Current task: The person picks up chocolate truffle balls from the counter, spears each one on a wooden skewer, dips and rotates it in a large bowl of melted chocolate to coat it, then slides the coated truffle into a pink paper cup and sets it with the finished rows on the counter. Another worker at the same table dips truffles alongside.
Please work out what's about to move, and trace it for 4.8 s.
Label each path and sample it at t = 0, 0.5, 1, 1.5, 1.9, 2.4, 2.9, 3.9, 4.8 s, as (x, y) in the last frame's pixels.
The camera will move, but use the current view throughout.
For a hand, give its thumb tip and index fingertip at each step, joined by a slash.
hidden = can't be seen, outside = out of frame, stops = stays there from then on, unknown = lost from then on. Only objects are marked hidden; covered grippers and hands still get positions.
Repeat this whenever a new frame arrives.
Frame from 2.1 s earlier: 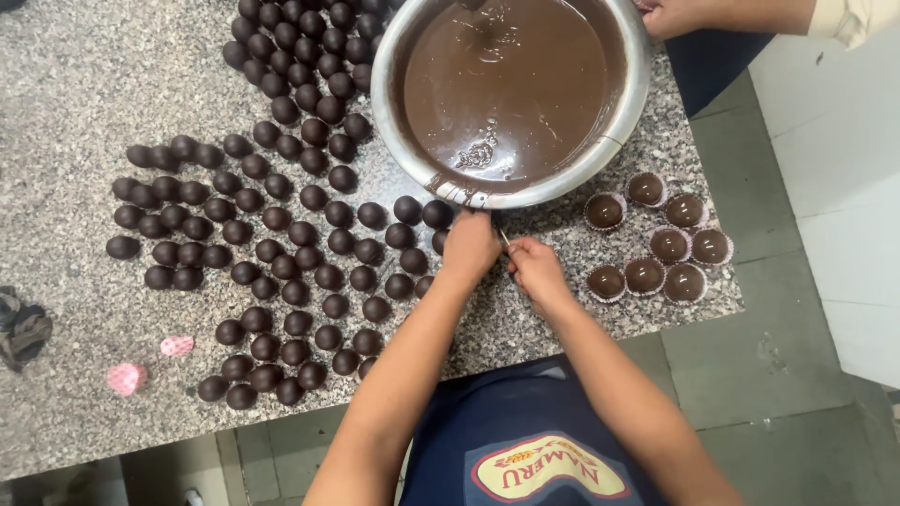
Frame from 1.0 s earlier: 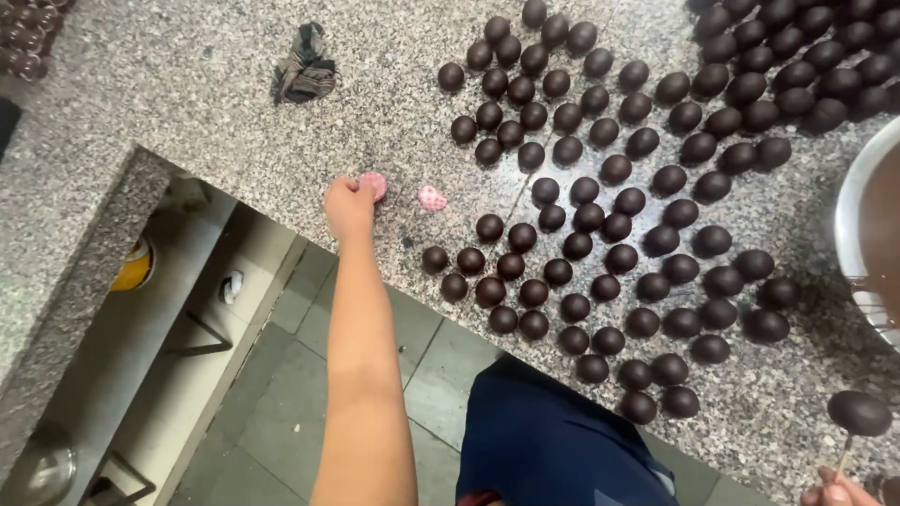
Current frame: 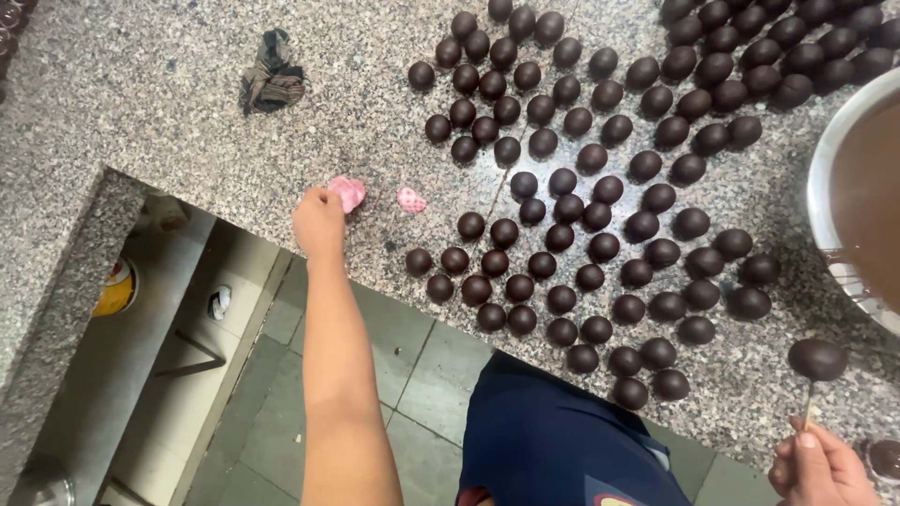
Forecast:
wooden skewer: (809, 405) (808, 400) (807, 395) (806, 398) (807, 386) outside outside outside outside
chocolate truffle ball: (817, 360) (816, 354) (814, 348) (813, 351) (814, 340) outside outside outside outside
pink paper cup: hidden hidden hidden hidden (317, 195) (389, 246) (559, 327) (596, 341) (668, 334)
stack of pink paper cups: (346, 194) (350, 200) (346, 196) (350, 194) (367, 217) stops
left hand: (332, 197)/(329, 198) (339, 195)/(331, 194) (338, 191)/(334, 199) (330, 190)/(326, 178) (319, 197)/(313, 195) (397, 246)/(397, 245) (560, 327)/(564, 315) (596, 338)/(602, 328) (667, 331)/(671, 315)
right hand: (806, 438)/(795, 431) (808, 432)/(797, 424) (805, 427)/(794, 421) (804, 430)/(793, 421) (804, 424)/(795, 410) outside outside outside outside

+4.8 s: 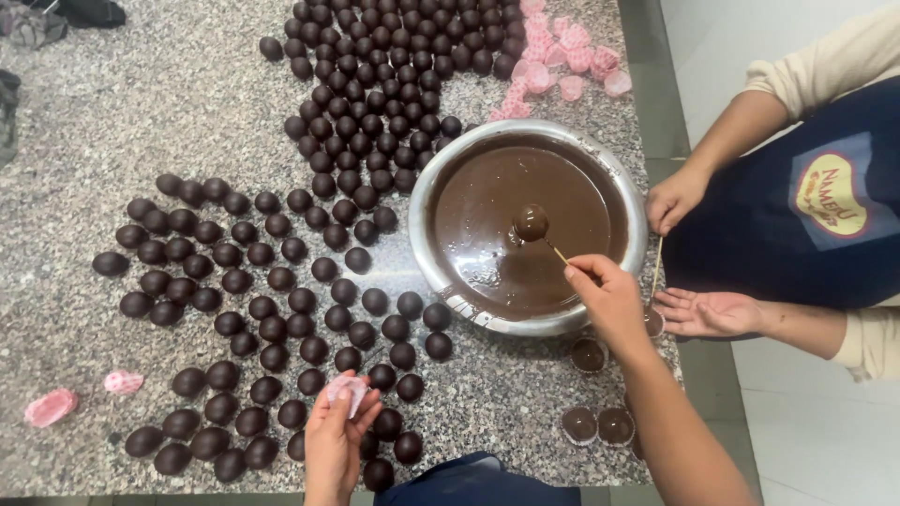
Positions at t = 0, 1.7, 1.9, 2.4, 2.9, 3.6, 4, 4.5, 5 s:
wooden skewer: (560, 254) hidden (578, 289) (574, 299) (561, 308) (551, 313) (550, 316) (547, 322) (527, 353)
chocolate truffle ball: (530, 224) (585, 243) (554, 254) (550, 265) (534, 274) (524, 281) (524, 285) (516, 291) (489, 326)
pink paper cup: (347, 392) hidden (554, 425) (435, 425) (435, 410) (439, 406) (454, 373) (482, 327) (490, 330)
right hand: (570, 271)/(568, 267) (573, 302)/(573, 297) (591, 305)/(591, 301) (581, 312)/(582, 307) (569, 319)/(569, 314) (558, 326)/(558, 321) (558, 329)/(558, 324) (558, 339)/(556, 332) (541, 369)/(540, 359)

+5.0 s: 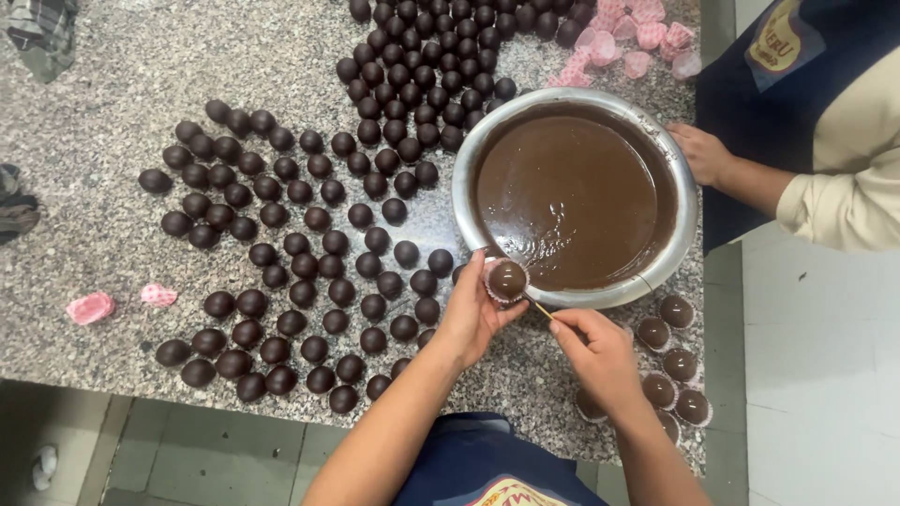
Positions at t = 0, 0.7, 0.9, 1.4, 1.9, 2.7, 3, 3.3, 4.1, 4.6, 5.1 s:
wooden skewer: (543, 311) (497, 341) (429, 373) (173, 385) outside outside outside outside outside outside outside
chocolate truffle ball: (506, 280) (473, 303) (421, 322) (242, 326) (70, 296) outside outside outside outside outside outside
pink paper cup: (506, 284) (475, 306) (420, 326) (242, 329) (70, 298) outside outside outside outside outside outside
left hand: (476, 253)/(510, 259) (419, 290)/(461, 292) (346, 320)/(394, 318) (42, 408)/(97, 384) outside outside outside outside outside outside outside
right hand: (556, 328)/(556, 318) (510, 357)/(513, 352) (443, 389)/(445, 384) (181, 402)/(188, 392) outside outside outside outside outside outside outside

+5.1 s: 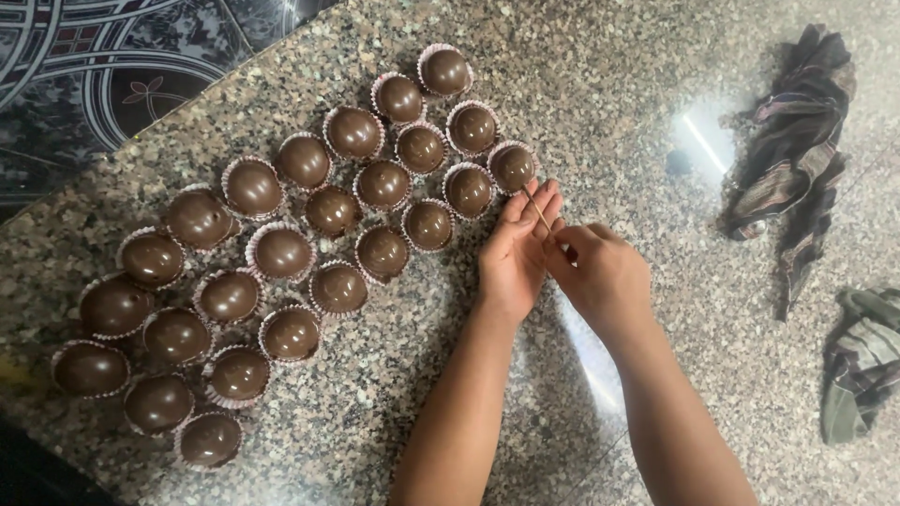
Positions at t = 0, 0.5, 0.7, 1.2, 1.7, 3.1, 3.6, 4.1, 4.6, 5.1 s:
wooden skewer: (539, 212) (534, 217) (538, 218) (654, 334) outside hidden outside outside outside outside
small dark crumpled cloth: outside outside outside outside outside (667, 473) (629, 469) (621, 390) stops
left hand: (522, 214)/(534, 180) (513, 218)/(527, 182) (517, 215)/(531, 181) (547, 235)/(551, 194) (746, 497)/(756, 460) outside outside outside outside outside
right hand: (551, 250)/(559, 245) (553, 255)/(562, 257) (558, 257)/(563, 261) (660, 400)/(662, 393) outside outside outside outside outside outside

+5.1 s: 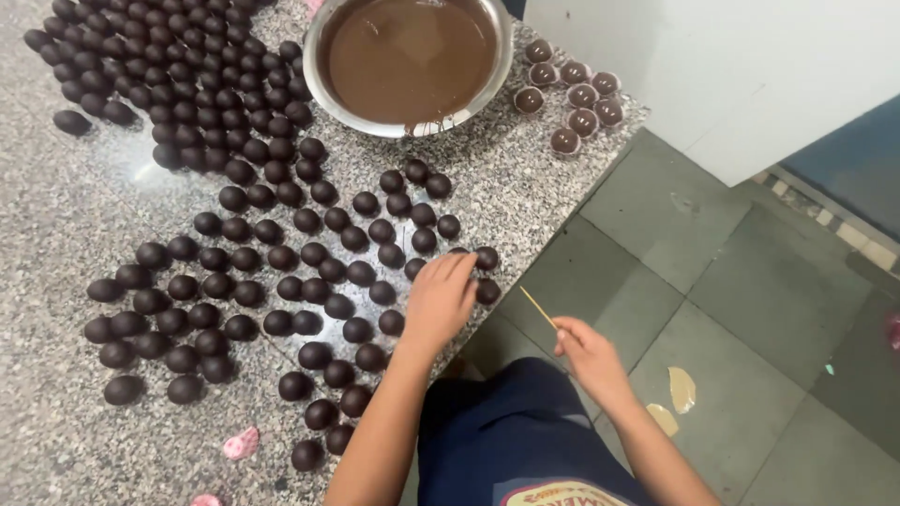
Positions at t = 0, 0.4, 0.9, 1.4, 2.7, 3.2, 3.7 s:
wooden skewer: (540, 309) (530, 278) (523, 269) (515, 268) (407, 23) (399, 21) (406, 30)
chocolate truffle ball: (485, 259) (490, 246) (491, 244) (495, 250) (387, 34) stops
left hand: (469, 282)/(467, 254) (492, 258)/(490, 224) (493, 251)/(491, 220) (497, 252)/(496, 222) unknown
right hand: (560, 334)/(549, 324) (552, 287)/(542, 284) (547, 279)/(537, 277) (532, 278)/(522, 275) (424, 16)/(422, 18) (417, 10)/(414, 15) (421, 20)/(419, 23)

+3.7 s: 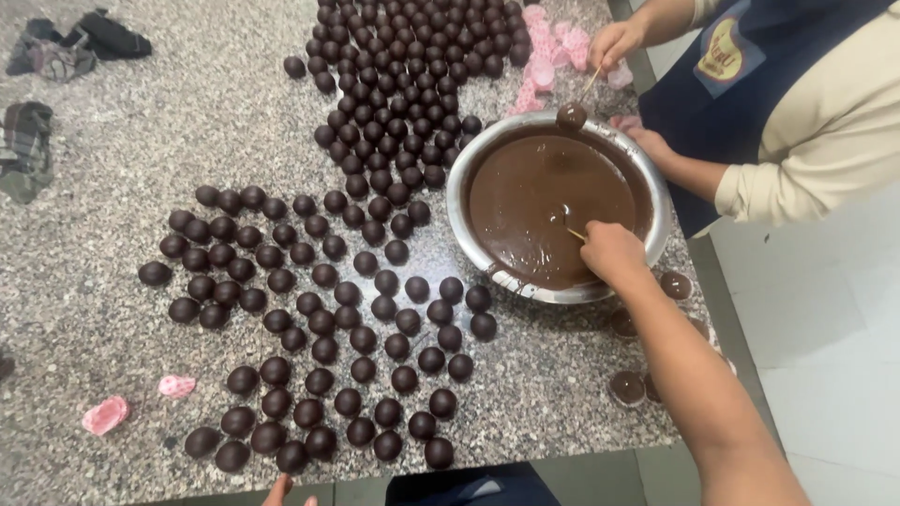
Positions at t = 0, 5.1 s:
wooden skewer: (577, 235) (587, 307)
chocolate truffle ball: (558, 218) (575, 279)
right hand: (594, 241)/(592, 240) (595, 325)/(600, 318)

